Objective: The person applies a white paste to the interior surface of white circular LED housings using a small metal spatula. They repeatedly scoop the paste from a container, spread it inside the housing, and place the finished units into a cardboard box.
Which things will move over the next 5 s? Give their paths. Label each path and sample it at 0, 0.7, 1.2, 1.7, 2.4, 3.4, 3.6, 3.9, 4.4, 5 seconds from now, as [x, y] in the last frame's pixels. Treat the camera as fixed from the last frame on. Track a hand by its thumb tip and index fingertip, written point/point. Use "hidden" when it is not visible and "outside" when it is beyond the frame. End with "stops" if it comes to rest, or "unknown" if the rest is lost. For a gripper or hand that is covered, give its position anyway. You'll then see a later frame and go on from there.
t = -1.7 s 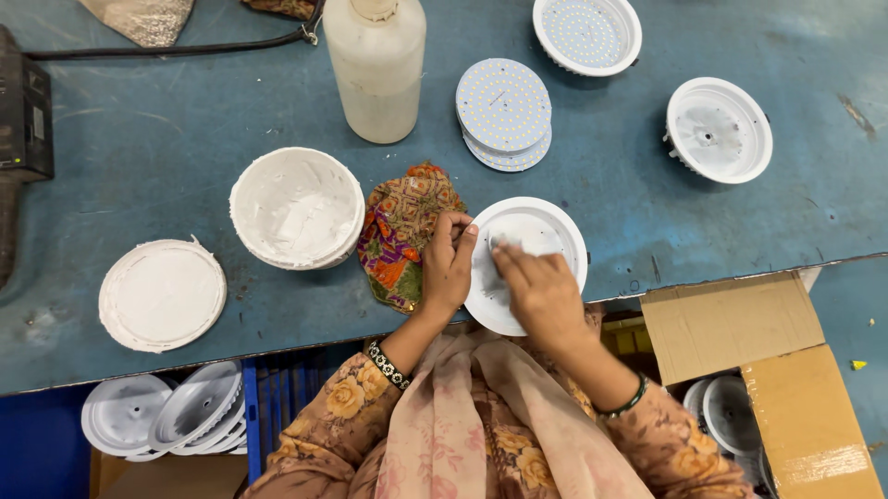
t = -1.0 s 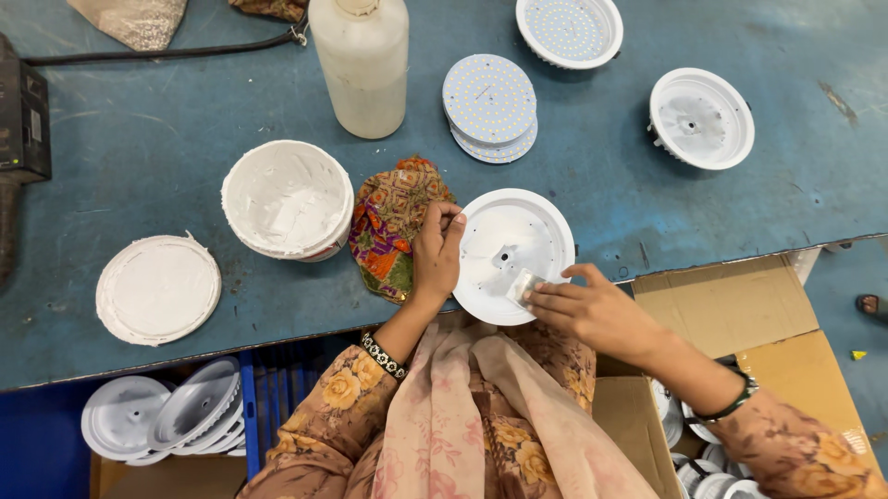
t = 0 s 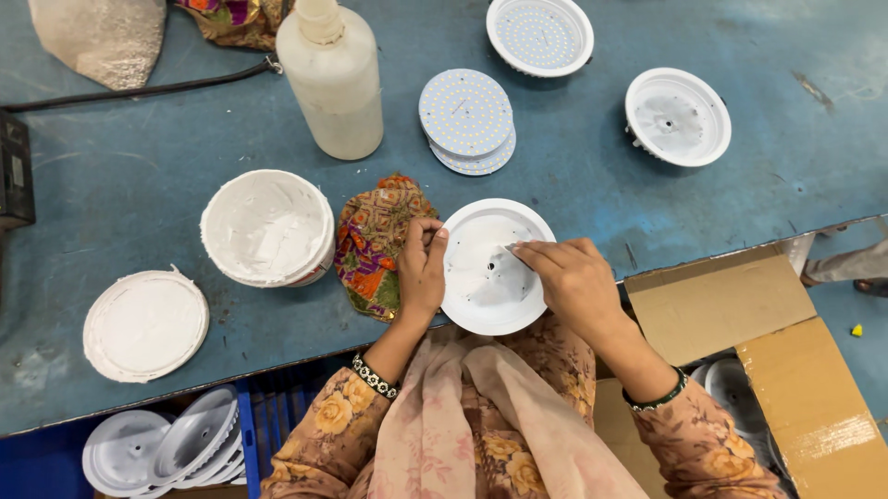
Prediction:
small metal spatula: [513, 249] [509, 263] [470, 290] [509, 279] [523, 235] [515, 227] [507, 236] [506, 302] [500, 226] [511, 246]
left hand: [441, 230]/[440, 229] [441, 232]/[439, 231] [440, 230]/[438, 229] [441, 228]/[439, 227] [451, 239]/[442, 220] [457, 255]/[447, 219] [456, 252]/[445, 217] stops
right hand: [543, 267]/[516, 245] [543, 281]/[518, 259] [483, 328]/[465, 293] [536, 305]/[507, 285] [540, 248]/[532, 231] [534, 244]/[524, 229] [532, 245]/[516, 231] [540, 324]/[517, 303] [519, 243]/[504, 231] [536, 262]/[519, 247]

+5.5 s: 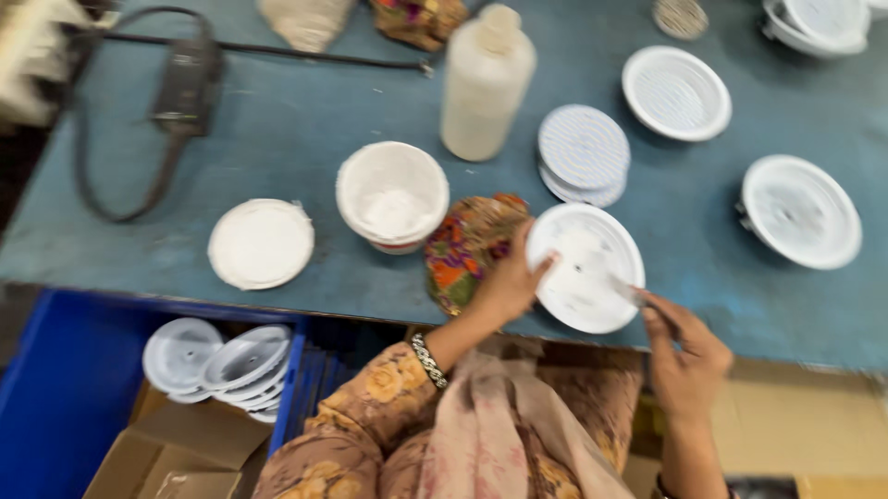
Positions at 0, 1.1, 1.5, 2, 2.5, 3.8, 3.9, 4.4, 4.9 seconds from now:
small metal spatula: [627, 291] [392, 215] [470, 157] [683, 278] [653, 288] [579, 308] [572, 321] [585, 297] [591, 336]
round LED circuit board: [583, 146] [583, 146] [583, 146] [583, 146] [585, 145] [561, 281] [553, 274] [558, 283] [542, 274]
left hand: [554, 253]/[529, 214] [418, 245]/[346, 198] [415, 245]/[340, 203] [526, 285]/[524, 260] [628, 187]/[620, 98] [536, 240]/[573, 214] [527, 233]/[558, 208] [540, 252]/[556, 218] [511, 240]/[535, 212]
right hand: [648, 311]/[650, 293] [403, 214]/[398, 206] [494, 152]/[482, 141] [711, 288]/[703, 275] [675, 293]/[663, 284] [619, 353]/[602, 325] [612, 363]/[593, 336] [626, 330]/[615, 308] [634, 358]/[615, 334]

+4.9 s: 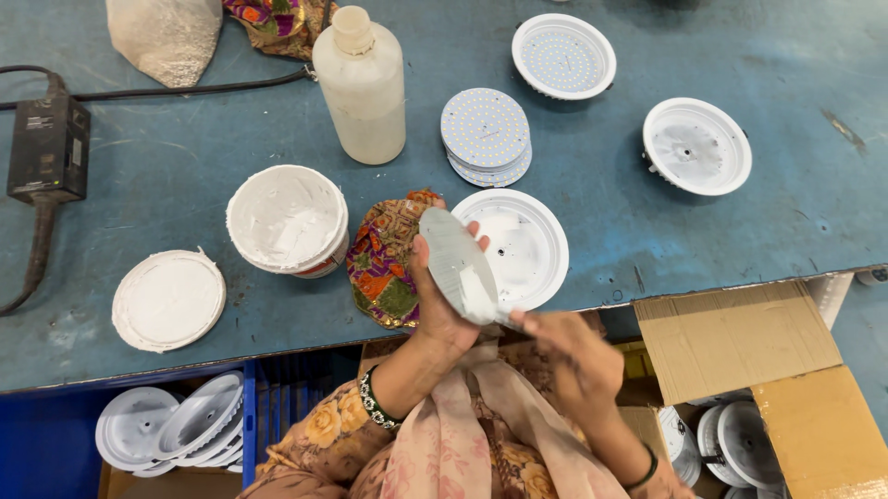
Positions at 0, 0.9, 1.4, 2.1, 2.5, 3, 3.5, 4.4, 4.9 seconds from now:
small metal spatula: [508, 319] [495, 314] [504, 315] [521, 271] [493, 312] [558, 285] [301, 211] [304, 234] [295, 189]
round LED circuit board: [458, 266] [468, 285] [475, 292] [500, 317] [490, 308] [458, 299] [235, 366] [302, 322] [302, 321]
left hand: [412, 241]/[442, 206] [422, 249]/[473, 217] [429, 258]/[476, 224] [473, 304]/[505, 242] [463, 286]/[492, 236] [408, 272]/[466, 224] [113, 381]/[192, 306] [209, 312]/[287, 261] [204, 313]/[293, 260]
right hand: [553, 331]/[527, 313] [537, 333]/[520, 318] [545, 341]/[533, 325] [562, 297]/[550, 278] [526, 354]/[509, 331] [584, 302]/[582, 289] [316, 209]/[303, 204] [318, 230]/[309, 241] [311, 184]/[294, 181]

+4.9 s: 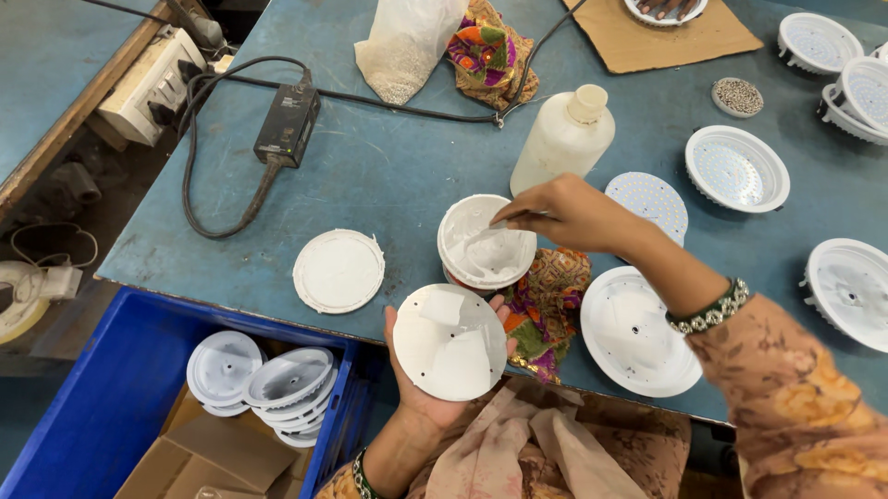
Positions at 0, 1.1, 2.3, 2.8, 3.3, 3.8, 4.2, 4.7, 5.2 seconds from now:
small metal spatula: [497, 227] [530, 331] [523, 362] [508, 383] [547, 354] [561, 380] [556, 379] [588, 371] [574, 364]
round LED circuit board: [448, 342] [503, 387] [500, 350] [492, 343] [522, 359] [516, 357] [526, 367] [549, 360] [557, 355]
left hand: [384, 308]/[467, 286] [500, 434]/[489, 310] [472, 337]/[487, 293] [445, 313]/[492, 288] [479, 319]/[536, 307] [471, 318]/[536, 303] [493, 325]/[536, 289] [515, 314]/[563, 291] [626, 325]/[676, 325]
right hand: [514, 228]/[497, 221] [553, 342]/[546, 322] [538, 381]/[531, 358] [538, 418]/[528, 398] [594, 374]/[582, 355] [608, 406]/[581, 384] [602, 410]/[580, 393] [616, 402]/[605, 387] [601, 410]/[584, 387]

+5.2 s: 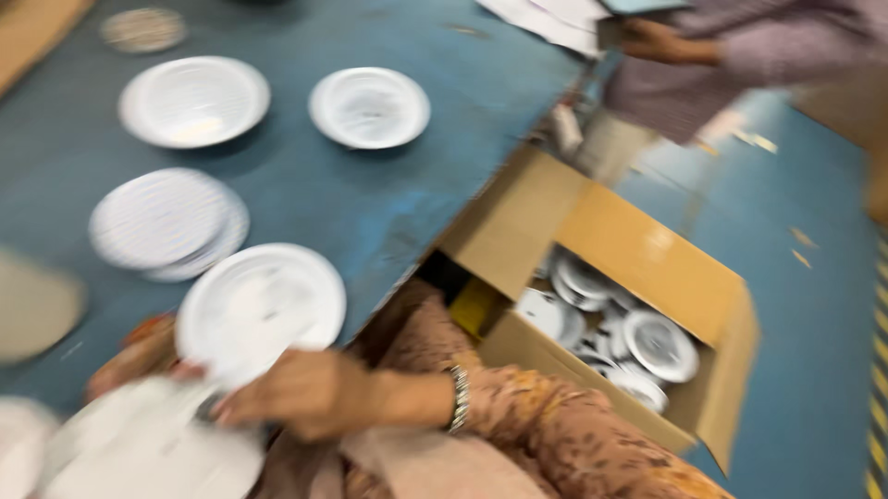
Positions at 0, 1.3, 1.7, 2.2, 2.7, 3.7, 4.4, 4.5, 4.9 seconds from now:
small metal spatula: [208, 409] [284, 396] [263, 336] [343, 328] [420, 244] [505, 227] [432, 233] [398, 241] [366, 274]
white circular LED housing: [262, 310] [262, 310] [262, 310] [262, 310] [303, 282] [248, 65] stops
white circular LED housing: [369, 107] [369, 107] [369, 107] [369, 107] [369, 107] [369, 107] [334, 264] [318, 280] [321, 294]
round LED circuit board: [153, 444] [253, 366] [254, 356] [246, 330] [309, 281] [248, 71] stops
left hand: [196, 339]/[262, 277] [129, 389]/[192, 308] [130, 378]/[195, 293] [141, 353]/[171, 277] [338, 294]/[282, 235] [315, 102]/[301, 78] [346, 336]/[346, 316] [318, 340]/[278, 304] [261, 292]/[261, 279]
right hand: [288, 399]/[231, 420] [346, 367]/[300, 375] [312, 333]/[286, 333] [375, 321]/[354, 311] [446, 246]/[439, 236] [522, 227]/[520, 224] [456, 231]/[451, 225] [421, 236]/[414, 233] [379, 264]/[367, 257]

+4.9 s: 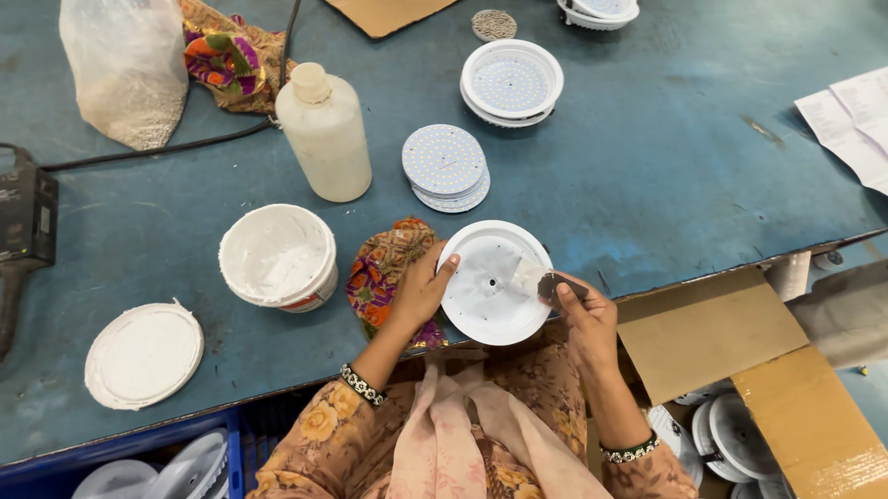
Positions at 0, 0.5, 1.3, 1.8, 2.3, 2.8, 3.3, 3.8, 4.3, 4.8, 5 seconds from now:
small metal spatula: [541, 284] [481, 269] [521, 249] [304, 247] [293, 271] [290, 245] [307, 240] [515, 239] [474, 254] [444, 261] [440, 268]
white circular LED housing: [494, 281] [499, 280] [495, 292] [495, 284] [492, 291] [486, 275] [493, 275] [481, 281] [476, 283] stops
left hand: [457, 255]/[456, 246] [451, 252]/[454, 242] [447, 266]/[446, 253] [451, 256]/[448, 235] [446, 258]/[445, 254] [440, 250]/[442, 237] [445, 257]/[443, 245] [434, 252]/[437, 244] [430, 253]/[436, 239] [422, 250]/[431, 236] [419, 250]/[429, 238]
right hand: [558, 282]/[548, 271] [500, 304]/[474, 286] [542, 250]/[531, 239] [327, 239]/[301, 239] [315, 268]/[299, 280] [306, 235]/[288, 242] [330, 230]/[316, 222] [533, 241]/[527, 223] [487, 257]/[481, 244] [457, 266]/[443, 254] [460, 281]/[440, 271]

